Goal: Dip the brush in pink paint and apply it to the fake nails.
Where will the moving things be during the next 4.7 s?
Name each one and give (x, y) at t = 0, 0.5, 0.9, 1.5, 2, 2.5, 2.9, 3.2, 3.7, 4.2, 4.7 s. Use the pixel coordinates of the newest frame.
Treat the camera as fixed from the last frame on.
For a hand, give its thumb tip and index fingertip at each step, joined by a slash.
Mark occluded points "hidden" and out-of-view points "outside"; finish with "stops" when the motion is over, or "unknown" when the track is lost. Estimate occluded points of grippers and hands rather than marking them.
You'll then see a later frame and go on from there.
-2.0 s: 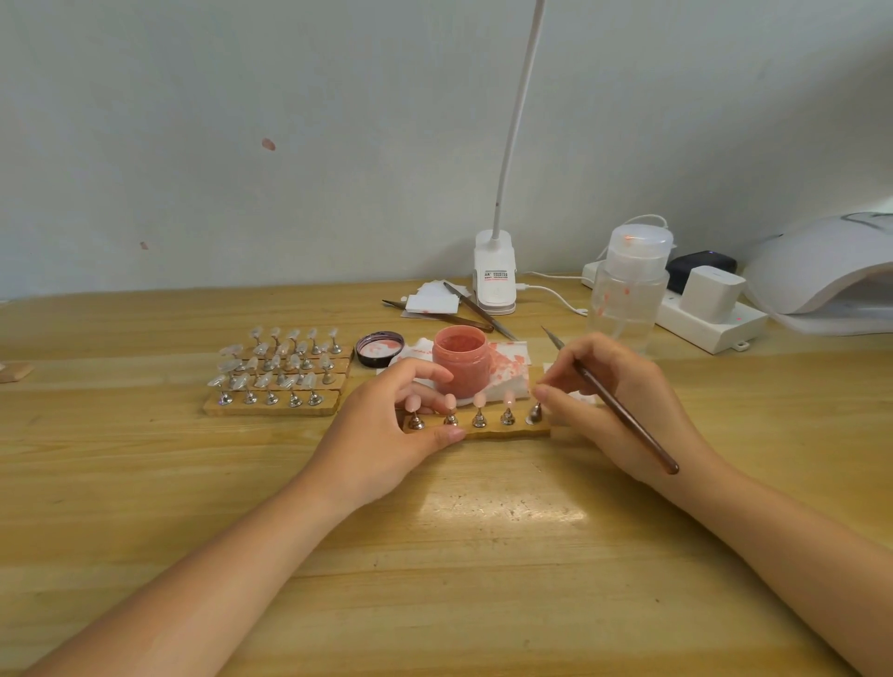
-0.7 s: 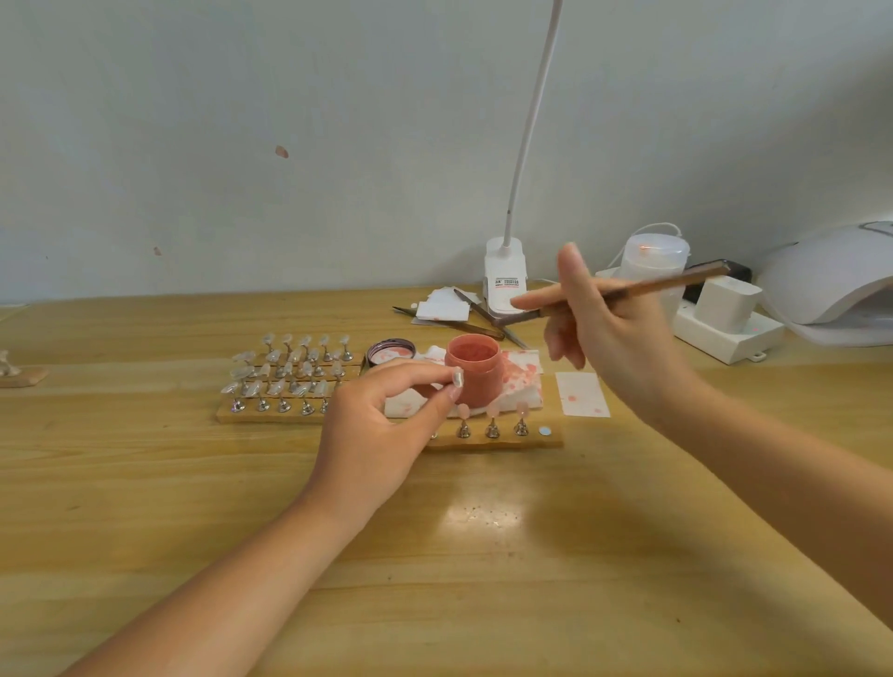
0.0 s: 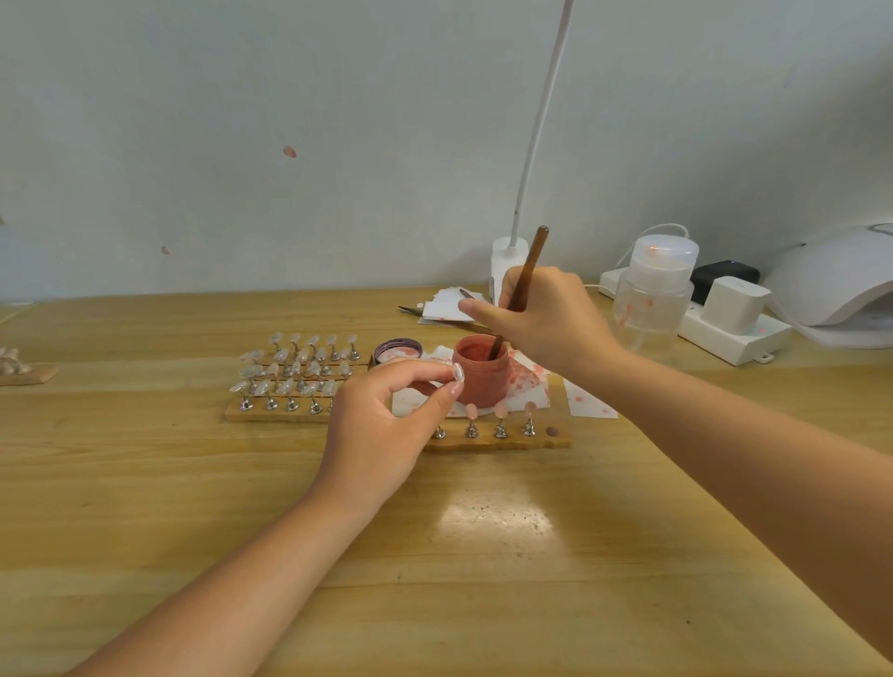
brown nail brush: (519, 293) (575, 274) (635, 297) (632, 446) (625, 441) (623, 432) (620, 425) (611, 423) (613, 437) (616, 441) (623, 440)
metal stand with pink fake nail: (456, 375) (458, 378) (459, 379) (464, 385) stops
right hand: (453, 291)/(501, 318) (521, 247)/(548, 288) (586, 249)/(555, 281) (572, 360)/(504, 414) (558, 359)/(503, 412) (565, 360)/(503, 410) (563, 350)/(503, 397) (560, 353)/(499, 401) (554, 359)/(500, 403) (560, 358)/(504, 404) (562, 360)/(506, 410)

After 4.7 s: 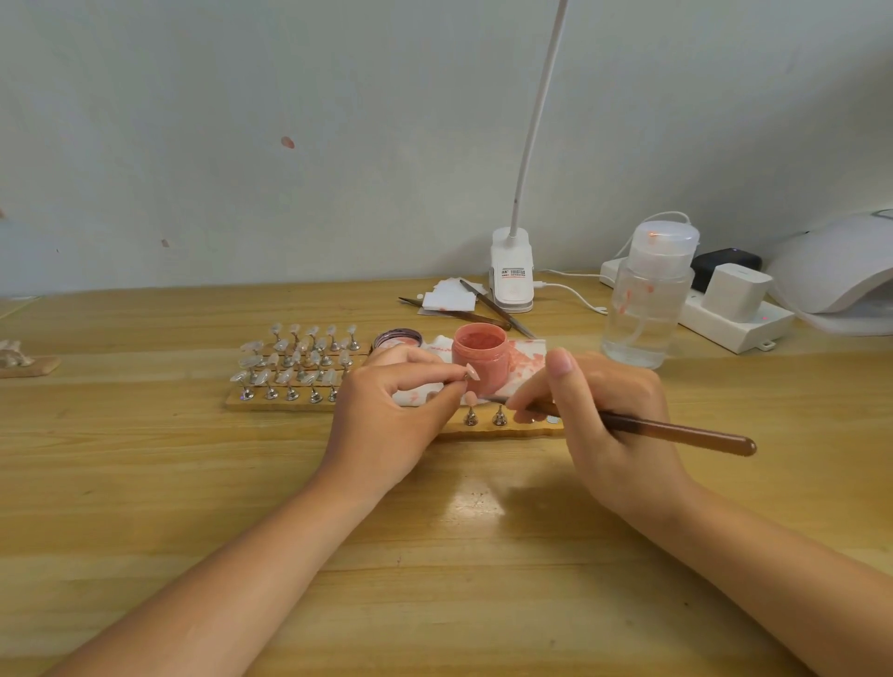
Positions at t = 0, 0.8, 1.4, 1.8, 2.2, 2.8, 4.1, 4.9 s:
brown nail brush: (621, 423) (625, 416) (617, 422) (617, 434) (609, 423) (595, 421) (626, 420) (619, 408)
right hand: (559, 342)/(504, 395) (559, 341)/(504, 395) (557, 346)/(510, 375) (548, 353)/(498, 399) (552, 354)/(498, 397) (541, 349)/(493, 385) (546, 345)/(505, 396) (563, 334)/(508, 385)

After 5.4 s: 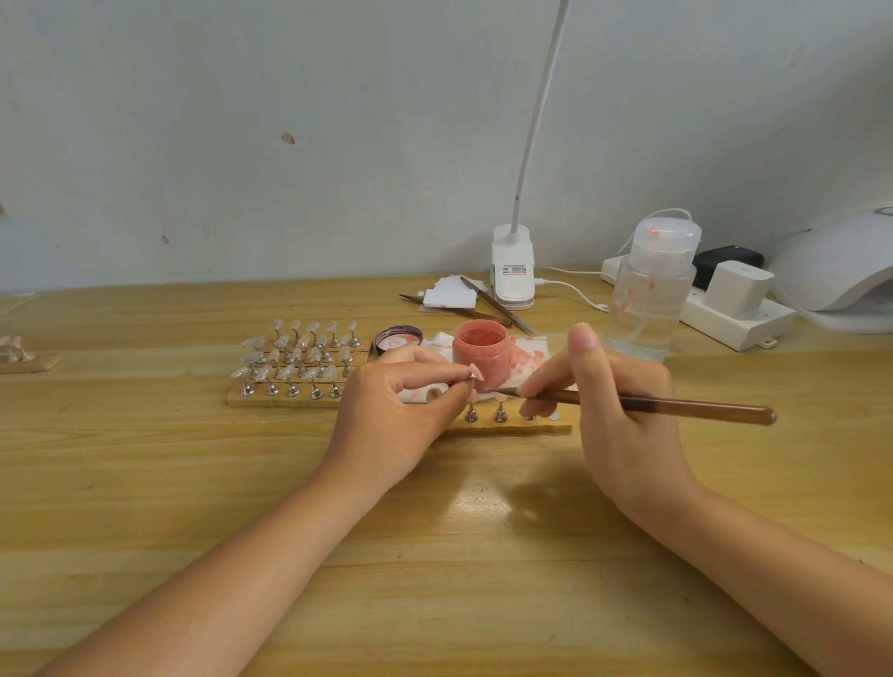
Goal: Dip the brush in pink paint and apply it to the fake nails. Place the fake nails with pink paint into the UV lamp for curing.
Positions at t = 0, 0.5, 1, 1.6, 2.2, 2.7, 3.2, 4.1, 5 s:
brown nail brush: (628, 403) (625, 413) (594, 407) (585, 407) (634, 401) (677, 409) (603, 461) (655, 401) (607, 418)
wooden holder with pink fake nails: (500, 422) (500, 422) (500, 422) (500, 422) (499, 419) (496, 406) (494, 404) (494, 403) (505, 392)
metal stand with pink fake nail: (473, 374) (473, 373) (483, 379) (499, 383) (555, 405) (551, 399) (549, 397) (546, 392) (559, 380)
left hand: (470, 383)/(486, 370) (472, 383)/(488, 372) (493, 392)/(500, 362) (508, 408)/(511, 366) (475, 433)/(457, 373) (461, 420)/(463, 378) (460, 418)/(460, 387) (460, 416)/(460, 379) (465, 413)/(461, 362)
right hand: (578, 330)/(514, 389) (553, 339)/(507, 400) (512, 355)/(498, 352) (493, 380)/(520, 360) (545, 399)/(559, 375) (610, 330)/(553, 352) (511, 396)/(506, 427) (578, 336)/(591, 360) (671, 386)/(653, 376)

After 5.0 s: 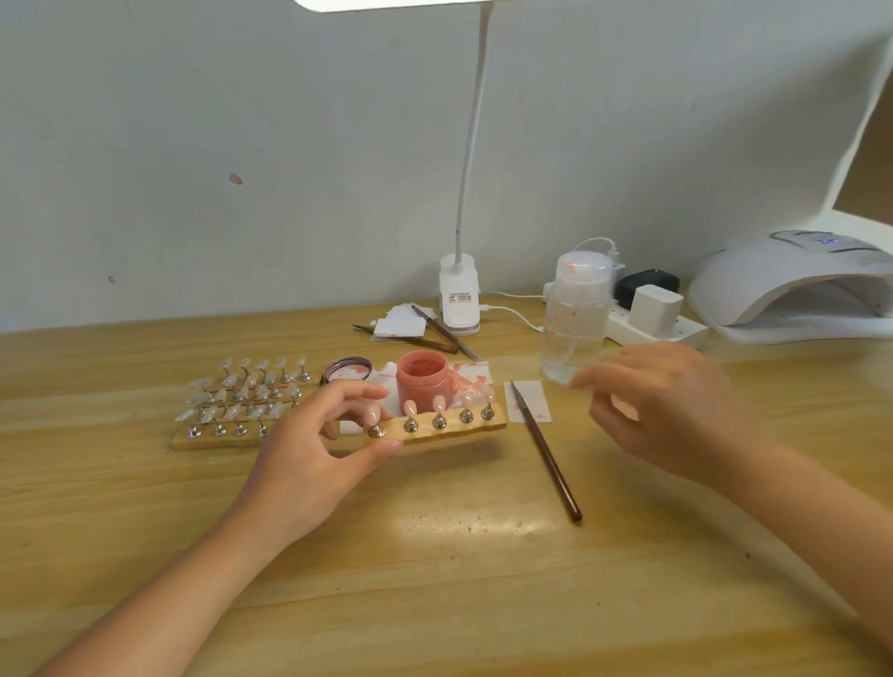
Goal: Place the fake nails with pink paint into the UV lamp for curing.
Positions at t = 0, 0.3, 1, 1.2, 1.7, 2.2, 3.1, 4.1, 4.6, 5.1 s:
wooden holder with pink fake nails: (438, 423) (573, 398) (861, 350) (856, 349) (862, 327) (812, 306) (804, 303) stops
metal stand with pink fake nail: (487, 409) (639, 379) outside outside outside hidden hidden hidden hidden hidden
left hand: (403, 445)/(395, 397) (537, 417)/(516, 357) (812, 353)/(793, 300) (806, 346)/(794, 287) (781, 337)/(783, 282) (761, 343)/(760, 282) (755, 333)/(773, 292) unknown
right hand: (591, 407)/(573, 399) (656, 391)/(645, 399) outside outside outside (860, 298)/(847, 289) (828, 226)/(797, 228) (853, 119)/(847, 125) (665, 71)/(679, 135) (332, 421)/(328, 416)

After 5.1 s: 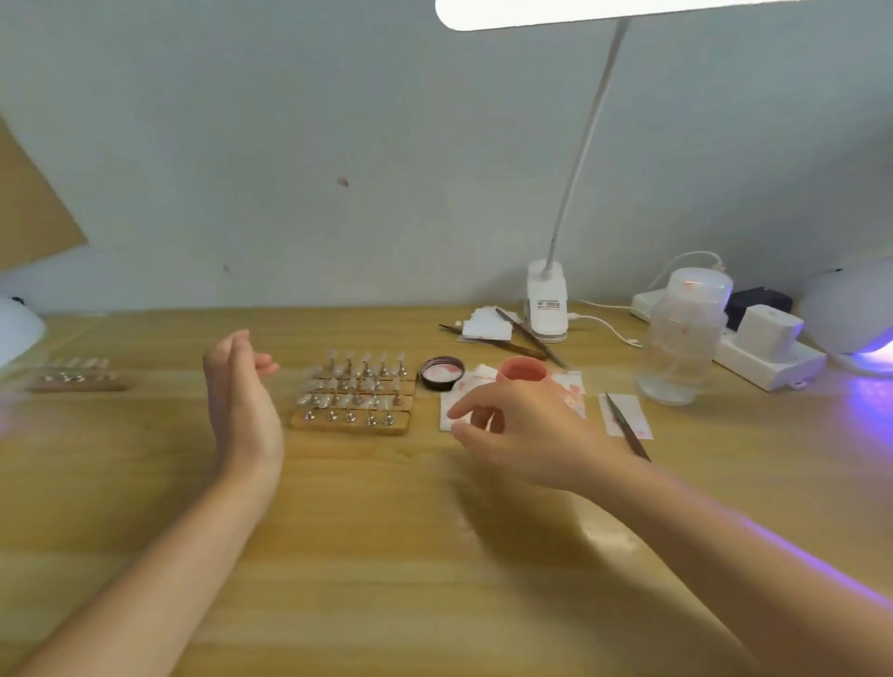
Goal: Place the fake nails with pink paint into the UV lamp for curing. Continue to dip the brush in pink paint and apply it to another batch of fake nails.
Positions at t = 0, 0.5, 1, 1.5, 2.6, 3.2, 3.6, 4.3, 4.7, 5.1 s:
brown nail brush: (633, 441) (633, 441) (633, 441) (633, 441) (632, 297) (550, 320) (611, 301) (661, 335) (658, 465) (629, 474)
wooden holder with clear fake nails: (350, 423) (350, 426) (478, 504) (531, 485) (553, 457) (545, 470) stops
metal stand with clear fake nail: (308, 410) (307, 414) (444, 458) (505, 507) (499, 436) stops
left hand: (239, 336)/(260, 329) (241, 347)/(247, 341) (359, 359)/(359, 337) (543, 574)/(534, 472) (521, 457)/(513, 435) (512, 445)/(510, 440) (509, 446)/(510, 449) stops
right hand: (446, 418)/(439, 412) (382, 423)/(404, 416) (497, 557)/(545, 545) (509, 543)/(510, 534) (621, 233)/(605, 296) (503, 341)/(539, 350) (558, 289)/(586, 318) (604, 292)/(577, 320) (598, 407)/(558, 462) (563, 421)/(537, 465)

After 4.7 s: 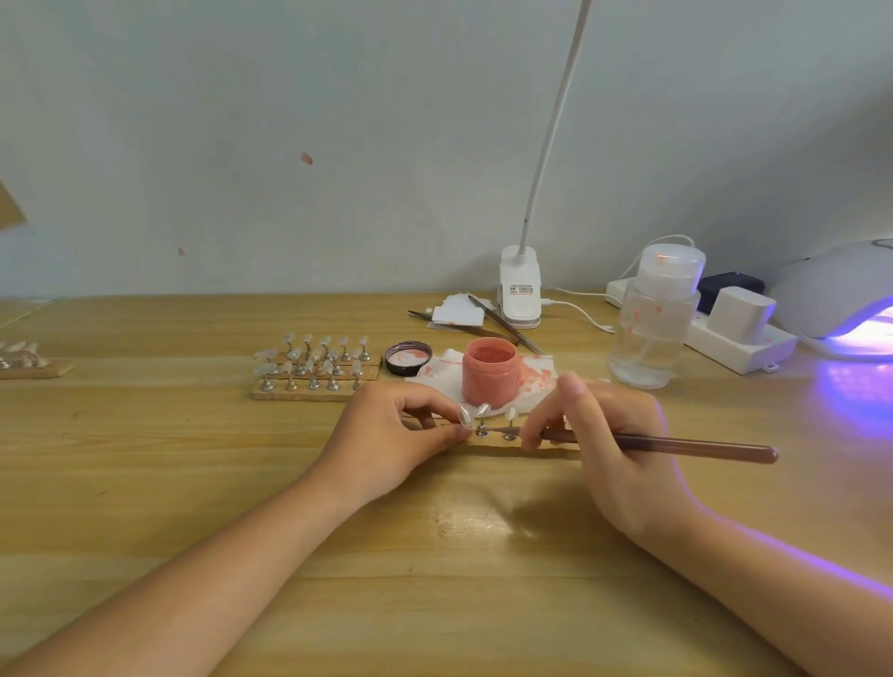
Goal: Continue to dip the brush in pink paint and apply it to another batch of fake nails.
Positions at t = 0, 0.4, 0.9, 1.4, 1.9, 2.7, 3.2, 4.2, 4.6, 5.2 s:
brown nail brush: (628, 441) (596, 453) (598, 450) (601, 448) (601, 449) (600, 446) (600, 446) (602, 448) (634, 451) (614, 458)
right hand: (563, 377)/(522, 441) (524, 391)/(500, 444) (529, 392)/(505, 446) (528, 391)/(505, 446) (526, 391)/(498, 437) (527, 391)/(496, 441) (527, 390)/(496, 442) (523, 390)/(499, 445) (535, 388)/(512, 438) (513, 393)/(495, 440)

